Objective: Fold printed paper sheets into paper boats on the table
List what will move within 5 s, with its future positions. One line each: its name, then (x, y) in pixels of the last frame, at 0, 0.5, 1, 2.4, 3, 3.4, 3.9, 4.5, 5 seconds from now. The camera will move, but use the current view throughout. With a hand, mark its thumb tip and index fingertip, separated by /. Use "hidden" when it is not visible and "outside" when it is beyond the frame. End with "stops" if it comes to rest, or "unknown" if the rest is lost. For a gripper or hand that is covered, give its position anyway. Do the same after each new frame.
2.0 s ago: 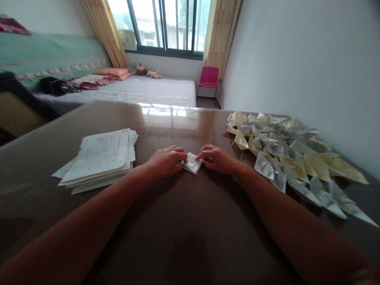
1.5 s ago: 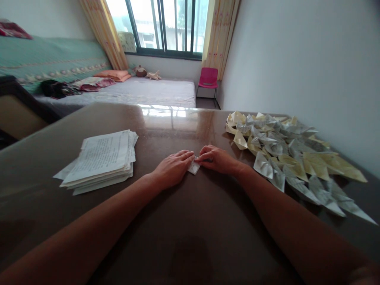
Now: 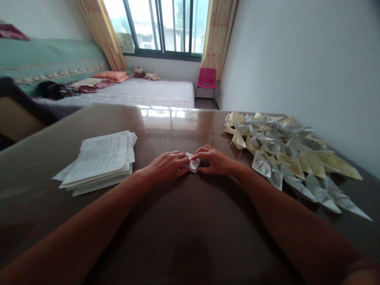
printed paper folded into a boat: (193, 163) (191, 163) (190, 162) (190, 162) (189, 162) (191, 149) (193, 156) stops
left hand: (189, 170)/(190, 167) (184, 166)/(185, 167) (184, 158)/(182, 161) (183, 161)/(181, 163) (184, 163)/(187, 154) (187, 151)/(184, 151) (187, 159)/(189, 159) (187, 155)/(188, 156) (188, 156)/(189, 151)
right hand: (199, 170)/(191, 162) (196, 163)/(194, 163) (194, 156)/(195, 158) (197, 157)/(197, 156) (197, 162)/(199, 160) (197, 147)/(198, 141) (198, 158)/(196, 157) (201, 156)/(198, 155) (201, 155)/(198, 155)

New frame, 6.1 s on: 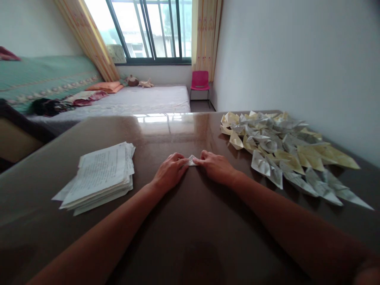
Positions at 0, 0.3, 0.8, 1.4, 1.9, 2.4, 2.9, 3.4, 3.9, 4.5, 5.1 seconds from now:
left hand: (187, 166)/(191, 160) (187, 167)/(190, 161) (188, 165)/(190, 159) (192, 160)/(194, 149) (190, 160)/(194, 151) (192, 163)/(195, 154) (186, 159)/(188, 156) (187, 164)/(192, 160) (192, 163)/(191, 155) (188, 164)/(187, 160) (187, 169)/(188, 169)
right hand: (201, 165)/(193, 160) (203, 152)/(200, 151) (199, 159)/(201, 162) (196, 159)/(194, 155) (193, 160)/(194, 156) (194, 161)/(193, 158) (195, 155)/(193, 152) (193, 166)/(188, 157) (194, 161)/(190, 154) (195, 164)/(193, 157) (201, 168)/(197, 168)

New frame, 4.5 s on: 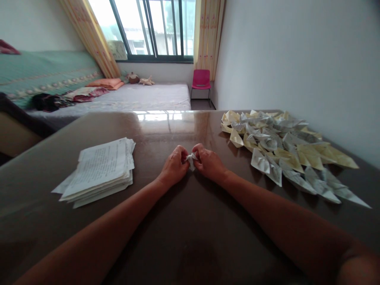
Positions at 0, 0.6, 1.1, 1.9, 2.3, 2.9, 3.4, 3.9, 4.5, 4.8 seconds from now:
printed paper folded into a boat: (191, 160) (193, 164) (193, 164) (192, 164) (192, 164) (193, 165) (192, 164) (190, 151) stops
left hand: (187, 160)/(187, 157) (187, 165)/(188, 165) (187, 169)/(193, 169) (192, 180)/(196, 171) (188, 165)/(188, 164) (189, 160)/(189, 160) (190, 158)/(189, 158) (181, 149)/(179, 150) (188, 161)/(188, 153) (185, 153)/(182, 156)
right hand: (195, 160)/(193, 154) (200, 165)/(197, 164) (198, 168)/(196, 167) (197, 170)/(193, 168) (195, 161)/(195, 152) (194, 161)/(195, 158) (193, 158)/(193, 158) (200, 145)/(202, 146) (201, 144)/(204, 146) (202, 142)/(205, 144)

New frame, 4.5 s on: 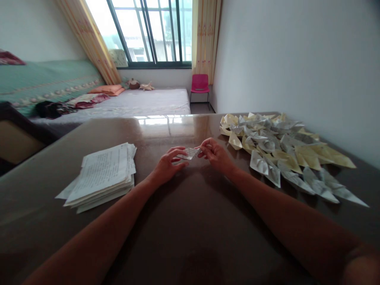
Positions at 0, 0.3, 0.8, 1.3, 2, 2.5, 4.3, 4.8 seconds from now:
printed paper folded into a boat: (190, 153) (190, 152) (193, 154) (193, 156) (191, 159) (190, 161) (337, 171) hidden
left hand: (189, 164)/(188, 157) (185, 157)/(183, 159) (189, 158)/(183, 160) (189, 157)/(183, 160) (182, 166)/(185, 167) (183, 167)/(183, 165) (182, 165)/(183, 162) (113, 181)/(115, 170)
right hand: (200, 147)/(203, 149) (202, 146)/(204, 148) (193, 160)/(194, 155) (194, 156)/(192, 158) (204, 161)/(203, 159) (201, 161)/(197, 161) (359, 182)/(349, 182) unknown

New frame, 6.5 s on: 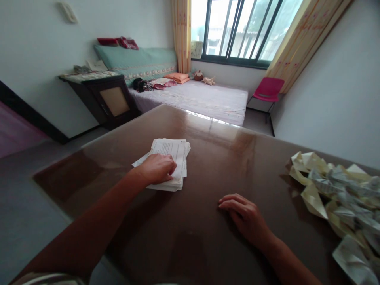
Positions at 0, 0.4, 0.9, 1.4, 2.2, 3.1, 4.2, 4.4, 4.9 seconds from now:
printed white paper sheet: (166, 157) (166, 157) (166, 157) (166, 157) (167, 158) (167, 158) (232, 173) (230, 174) (229, 177)
left hand: (172, 177)/(169, 176) (172, 176)/(170, 178) (172, 172)/(171, 172) (171, 175)/(170, 175) (169, 173)/(168, 174) (172, 175)/(171, 175) (219, 200)/(227, 175) (218, 186)/(222, 180) (215, 177)/(220, 159)
right hand: (229, 208)/(221, 210) (229, 208)/(221, 210) (229, 208)/(221, 210) (229, 208)/(221, 210) (229, 208)/(220, 210) (230, 207)/(221, 209) (248, 187)/(244, 186) (252, 185)/(250, 187) (248, 187)/(251, 172)

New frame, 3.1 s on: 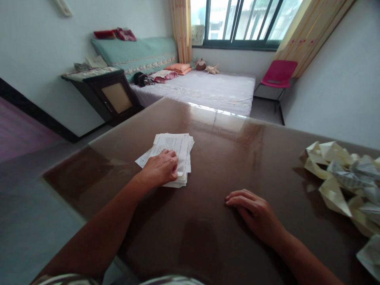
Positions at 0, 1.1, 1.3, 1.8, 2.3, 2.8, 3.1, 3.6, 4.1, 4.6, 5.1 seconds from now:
printed white paper sheet: (170, 154) (240, 167) (238, 168) (236, 171) (234, 173) (234, 171) (234, 171) (233, 174) (235, 173) (239, 173) (242, 180)
left hand: (175, 171)/(174, 172) (226, 197)/(234, 171) (224, 182)/(228, 175) (221, 172)/(225, 153) (221, 176)/(225, 173) (231, 187)/(239, 178) (235, 201)/(243, 186) (228, 194)/(234, 184) (221, 182)/(224, 181) (222, 175)/(228, 173) (228, 186)/(237, 185)
right hand: (237, 205)/(228, 206) (258, 183)/(253, 181) (262, 181)/(259, 182) (257, 182)/(260, 166) (254, 181)/(248, 177) (254, 181)/(249, 177) (256, 181)/(250, 175) (254, 205)/(242, 189) (246, 191)/(250, 186) (251, 187)/(249, 185) (246, 195)/(244, 196)

